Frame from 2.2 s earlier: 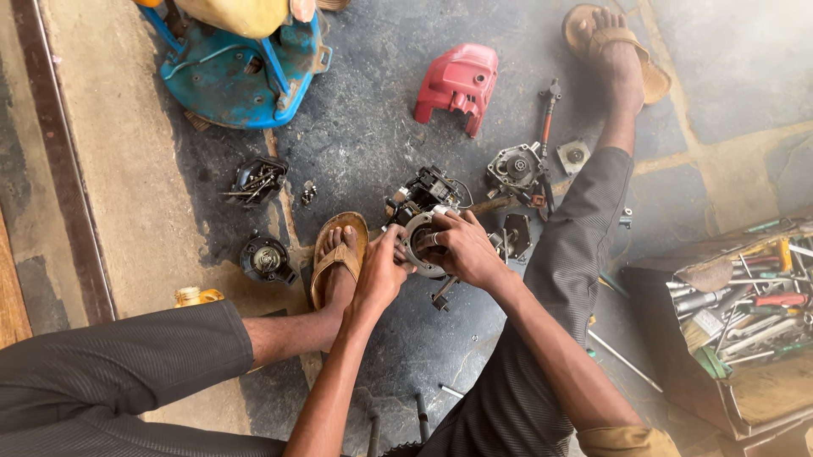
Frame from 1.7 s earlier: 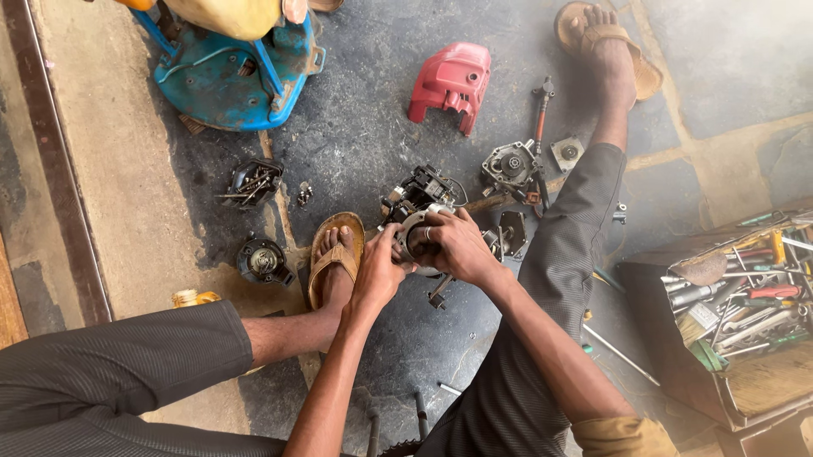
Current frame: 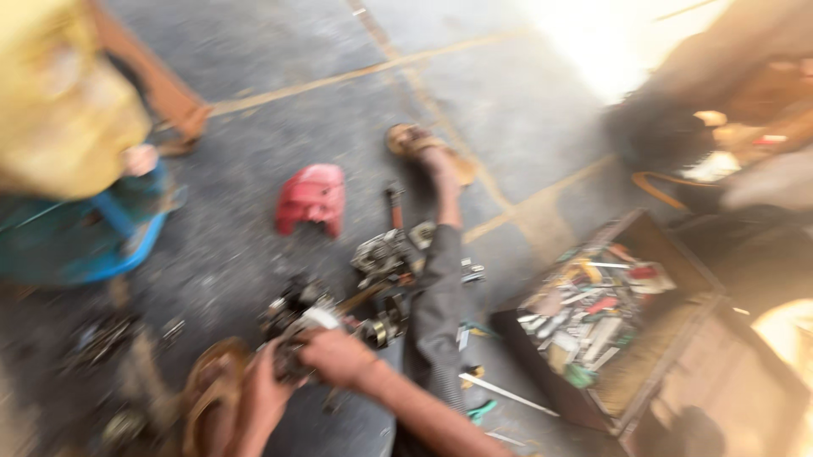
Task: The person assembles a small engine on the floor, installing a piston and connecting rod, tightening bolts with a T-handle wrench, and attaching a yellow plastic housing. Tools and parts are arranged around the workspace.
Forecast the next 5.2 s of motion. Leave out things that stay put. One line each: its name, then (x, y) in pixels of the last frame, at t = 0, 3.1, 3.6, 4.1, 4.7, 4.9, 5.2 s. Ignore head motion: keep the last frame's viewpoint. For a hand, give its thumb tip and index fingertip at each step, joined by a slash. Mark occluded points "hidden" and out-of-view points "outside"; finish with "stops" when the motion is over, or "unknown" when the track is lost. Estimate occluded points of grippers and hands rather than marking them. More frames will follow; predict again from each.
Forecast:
small engine block: (302, 324) hidden hidden (319, 306) (308, 321) (308, 319) (301, 324)
left hand: (305, 377)/(283, 336) (491, 162)/(492, 128) (499, 162)/(501, 130) (395, 246)/(397, 218) (307, 371)/(278, 313) (307, 370)/(271, 317) (331, 360)/(264, 326)

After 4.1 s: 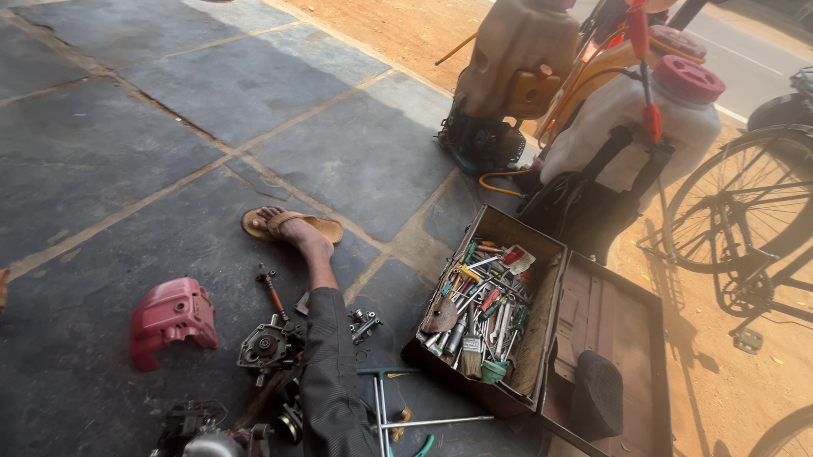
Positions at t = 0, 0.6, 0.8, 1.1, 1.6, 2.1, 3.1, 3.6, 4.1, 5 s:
small engine block: (203, 438) outside outside outside outside outside outside outside outside outside
small teal-handled T-key: hidden outside outside outside outside (422, 456) (262, 414) (268, 400) (267, 404) (250, 417)
left hand: (269, 335)/(263, 307) outside outside outside outside outside/(201, 435) outside/(240, 442) outside/(229, 451) outside outside
right hand: outside outside outside (220, 438)/(234, 434) (416, 424)/(424, 424) outside/(437, 444) (268, 414)/(263, 396) (272, 400)/(269, 383) (268, 405)/(264, 389) (251, 422)/(247, 404)

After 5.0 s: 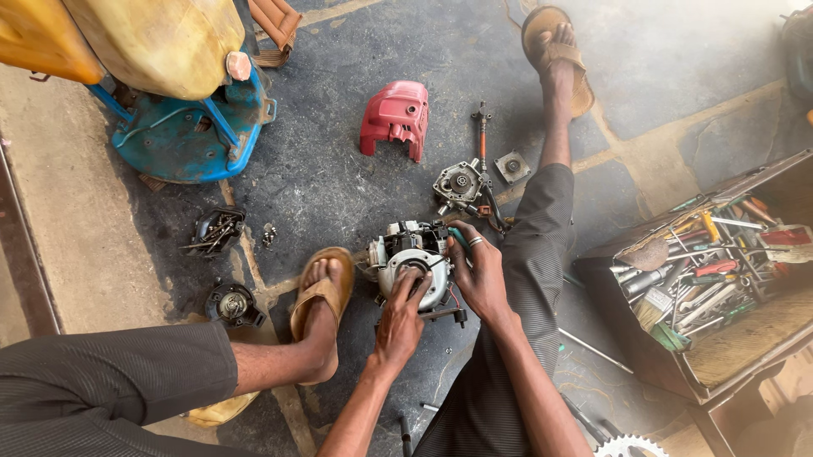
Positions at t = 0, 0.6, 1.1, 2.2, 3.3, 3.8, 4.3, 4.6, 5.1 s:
large T-handle socket wrench: hidden hidden hidden hidden (562, 270) (677, 276) (573, 261) (509, 246) (453, 269)
small teal-handled T-key: (456, 236) (455, 222) (456, 213) (449, 233) stops
left hand: (407, 310)/(426, 275) (410, 310)/(420, 268) (414, 303)/(417, 266) (415, 302)/(423, 261) (432, 305)/(414, 261) (441, 303)/(421, 257) (448, 301)/(417, 248) stops
right hand: (450, 240)/(451, 223) (450, 226)/(450, 212) (450, 217)/(449, 204) (447, 248)/(455, 223) (540, 273)/(541, 272) (668, 265)/(661, 266) (577, 260)/(563, 223) (511, 242)/(501, 209) (442, 231)/(449, 201)

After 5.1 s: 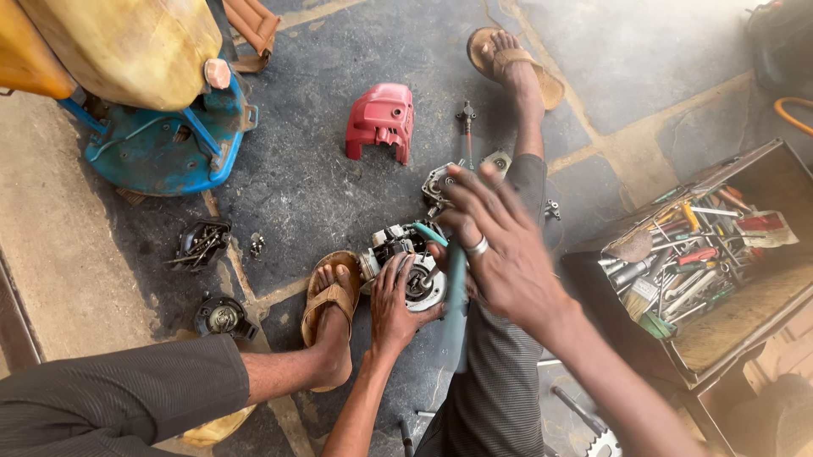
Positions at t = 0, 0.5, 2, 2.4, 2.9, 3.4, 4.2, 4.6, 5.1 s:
large T-handle socket wrench: (455, 286) (456, 282) (475, 279) (483, 282) (482, 267) (466, 264) (468, 235) (467, 270) (456, 324)
left hand: (446, 308)/(410, 256) (443, 319)/(417, 262) (440, 318)/(415, 270) (444, 313)/(410, 265) (446, 317)/(413, 266) (448, 322)/(409, 266) (445, 321)/(411, 270) (446, 326)/(413, 273) (450, 331)/(416, 284)
right hand: (438, 241)/(443, 210) (441, 306)/(454, 262) (443, 275)/(470, 257) (475, 295)/(487, 268) (474, 277)/(490, 266) (471, 270)/(465, 246) (470, 241)/(473, 214) (427, 258)/(434, 227) (461, 335)/(462, 325)

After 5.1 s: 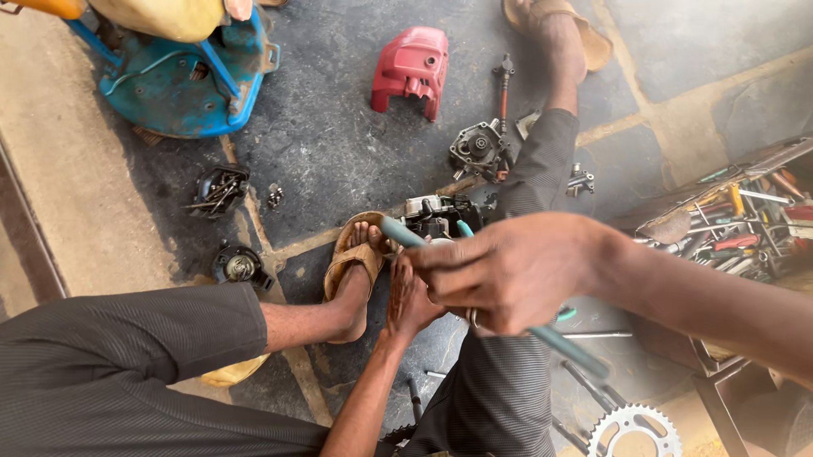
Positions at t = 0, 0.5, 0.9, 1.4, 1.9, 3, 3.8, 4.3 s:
small engine block: (438, 226) (439, 246) (443, 247) (447, 245) (448, 243) (449, 235) (448, 234) (445, 226)
large T-handle socket wrench: (489, 294) (521, 318) (527, 339) (527, 355) (512, 368) (573, 273) (556, 252) (615, 254)
left hand: (468, 299)/(437, 249) (474, 304)/(436, 238) (471, 310)/(441, 241) (468, 310)/(446, 242) (462, 310)/(449, 245) (482, 289)/(447, 223) (442, 282)/(454, 221) (492, 273)/(448, 223)
right hand: (493, 307)/(495, 296) (493, 319)/(501, 311) (498, 334)/(521, 334) (515, 361)/(523, 347) (491, 371)/(502, 351) (596, 251)/(558, 256) (519, 240)/(536, 246) (570, 231)/(619, 239)

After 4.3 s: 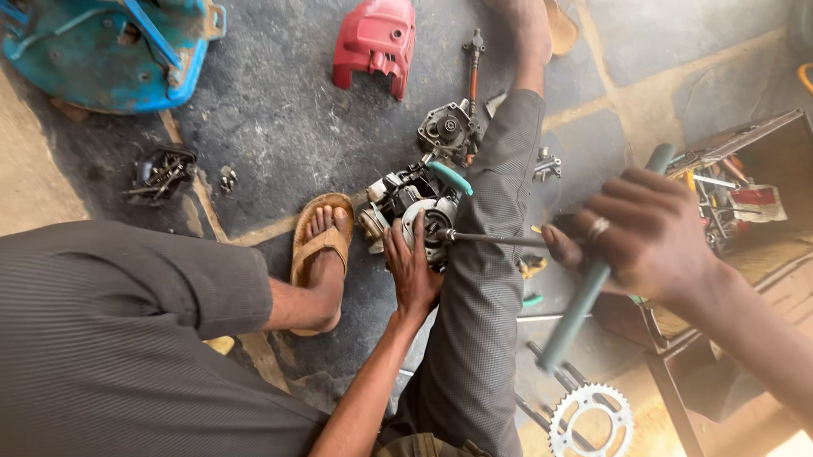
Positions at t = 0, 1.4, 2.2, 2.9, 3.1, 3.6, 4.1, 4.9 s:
large T-handle socket wrench: (587, 251) (527, 220) (519, 213) (527, 188) (526, 187) (508, 172) (520, 197) (724, 241)
left hand: (461, 261)/(416, 210) (451, 268)/(416, 221) (454, 256)/(423, 220) (463, 256)/(421, 218) (463, 258)/(419, 222) (464, 257)/(420, 218) (466, 270)/(426, 223) (436, 277)/(391, 211)
right hand: (542, 227)/(591, 236) (485, 216)/(531, 219) (510, 225)/(513, 209) (518, 195)/(529, 186) (522, 196)/(526, 182) (478, 165)/(521, 171) (496, 183)/(520, 198) (758, 257)/(756, 252)

